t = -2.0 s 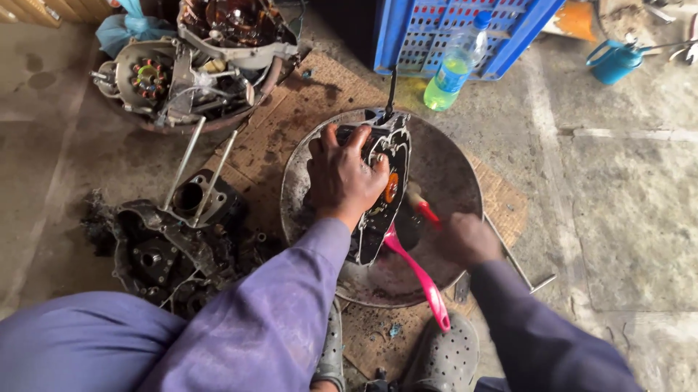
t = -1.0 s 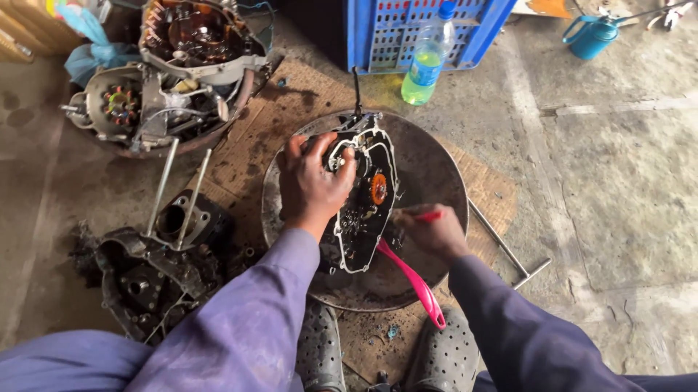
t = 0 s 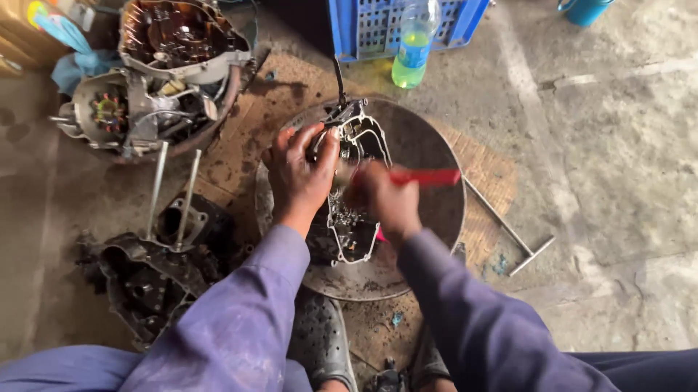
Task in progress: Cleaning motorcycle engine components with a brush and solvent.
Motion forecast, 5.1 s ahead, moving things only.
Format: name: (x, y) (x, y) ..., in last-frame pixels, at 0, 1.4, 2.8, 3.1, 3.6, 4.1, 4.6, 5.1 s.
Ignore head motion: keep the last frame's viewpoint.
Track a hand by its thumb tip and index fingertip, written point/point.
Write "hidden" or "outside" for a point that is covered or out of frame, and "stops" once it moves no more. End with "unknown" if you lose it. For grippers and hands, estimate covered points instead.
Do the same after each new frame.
red-handled round bristle brush: (398, 176) (437, 156) (388, 200) (435, 177) (439, 188) (419, 207) (427, 161) (407, 182)
right hand: (371, 175)/(358, 177) (408, 164)/(406, 177) (353, 215)/(358, 230) (407, 184)/(410, 203) (414, 188)/(418, 186) (398, 208)/(401, 206) (401, 156)/(400, 142) (389, 185)/(370, 161)

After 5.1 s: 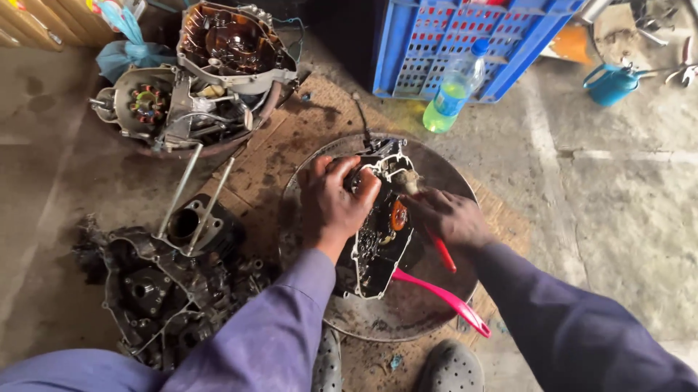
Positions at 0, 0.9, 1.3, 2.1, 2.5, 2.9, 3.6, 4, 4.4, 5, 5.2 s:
black and silver engine crankcase with orange gear: (374, 221) (380, 223) (378, 221) (375, 222) (371, 225) (380, 220) (396, 215) (392, 212) (388, 212) (387, 215) (382, 215)
red-handled round bristle brush: (431, 226) (432, 194) (509, 177) (453, 106) (493, 201) (451, 244) (414, 266) (514, 219) (490, 196) (480, 166) (499, 208)
left hand: (368, 175)/(356, 162) (374, 177)/(362, 163) (373, 176)/(360, 163) (378, 175)/(362, 161) (385, 178)/(357, 171) (386, 190)/(368, 188) (413, 229)/(399, 177) (416, 229)/(397, 160) (425, 234)/(396, 149) (418, 234)/(400, 173) (415, 231)/(398, 173)
right hand: (412, 226)/(398, 201) (411, 188)/(414, 186) (479, 165)/(470, 177) (424, 112)/(423, 126) (467, 197)/(460, 211) (427, 241)/(425, 239) (400, 265)/(404, 256) (477, 220)/(470, 223) (438, 191)/(434, 182) (428, 172)/(430, 173) (439, 211)/(441, 215)

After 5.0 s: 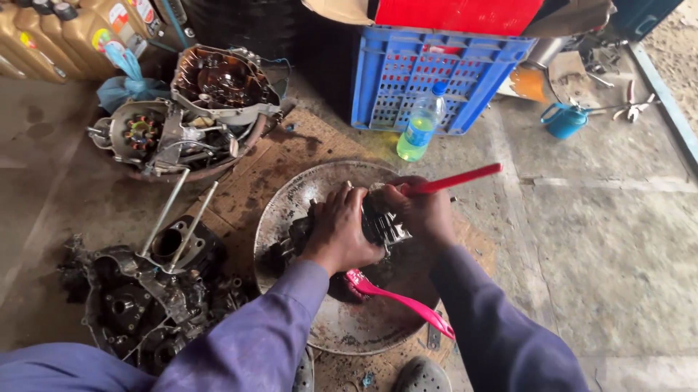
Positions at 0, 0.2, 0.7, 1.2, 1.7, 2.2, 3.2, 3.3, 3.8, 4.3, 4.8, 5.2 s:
red-handled round bristle brush: (434, 185) (452, 223) (463, 208) (524, 184) (467, 193) (458, 188) (480, 216) (485, 215) (472, 228) (479, 220) (461, 183) (456, 182)
left hand: (379, 246)/(362, 191) (376, 243)/(361, 191) (378, 246)/(361, 190) (377, 246)/(361, 192) (373, 244)/(388, 169) (375, 235)/(414, 186) (376, 230)/(413, 189) stops
right hand: (389, 190)/(392, 191) (400, 226)/(402, 230) (415, 213)/(418, 221) (481, 173)/(473, 183) (425, 187)/(416, 188) (414, 189)/(411, 191) (434, 216)/(432, 219) (441, 216)/(439, 220) (426, 231)/(429, 234) (429, 220)/(430, 224) (421, 188)/(421, 196) (420, 185)/(418, 196)

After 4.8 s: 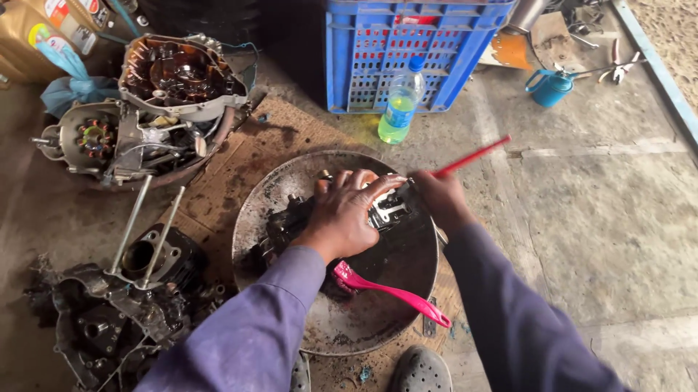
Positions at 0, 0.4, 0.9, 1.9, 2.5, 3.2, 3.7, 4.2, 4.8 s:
black and silver engine crankcase with orange gear: (342, 218) (340, 217) (343, 216) (341, 217) (344, 216) (340, 213) (345, 212) (356, 208) (337, 209)
red-handled round bristle brush: (456, 166) (451, 164) (444, 234) (448, 139) (444, 148) (447, 179) (474, 227) (434, 242) (317, 245)
left hand: (367, 224)/(399, 179) (366, 225)/(400, 180) (367, 225)/(401, 177) (368, 222)/(402, 177) (370, 217)/(380, 167) (372, 224)/(347, 164) (387, 241)/(354, 159) (364, 250)/(339, 156) (346, 242)/(333, 158)
right hand: (414, 173)/(414, 182) (412, 170)/(411, 182) (407, 208)/(409, 202) (404, 155)/(398, 164) (412, 151)/(408, 163) (399, 182)/(397, 188) (432, 200)/(428, 194) (402, 236)/(396, 234) (406, 237)/(413, 223)

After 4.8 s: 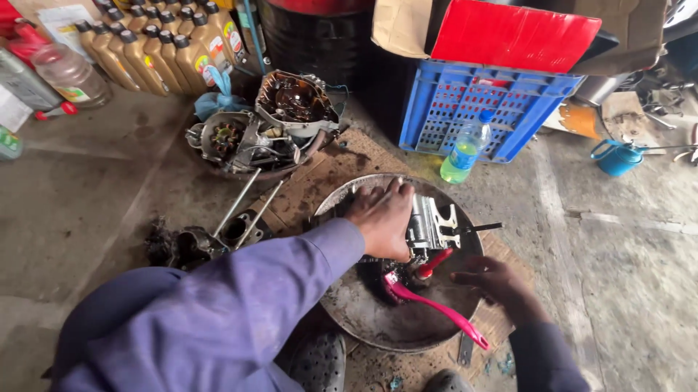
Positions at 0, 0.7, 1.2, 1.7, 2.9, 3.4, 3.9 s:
black and silver engine crankcase with orange gear: (398, 229) (406, 210) (416, 201) (457, 164) (413, 190) (360, 203) (343, 113)
left hand: (402, 258)/(401, 185) (405, 245)/(421, 168) (412, 239)/(427, 164) (430, 204)/(471, 109) (411, 216)/(408, 149) (378, 205)/(352, 160) (354, 113)/(330, 68)
right hand: (455, 275)/(463, 264) (454, 235)/(456, 217) (464, 223)/(470, 211) (484, 181)/(508, 158) (453, 191)/(458, 167) (401, 217)/(403, 206) (431, 228)/(439, 208)

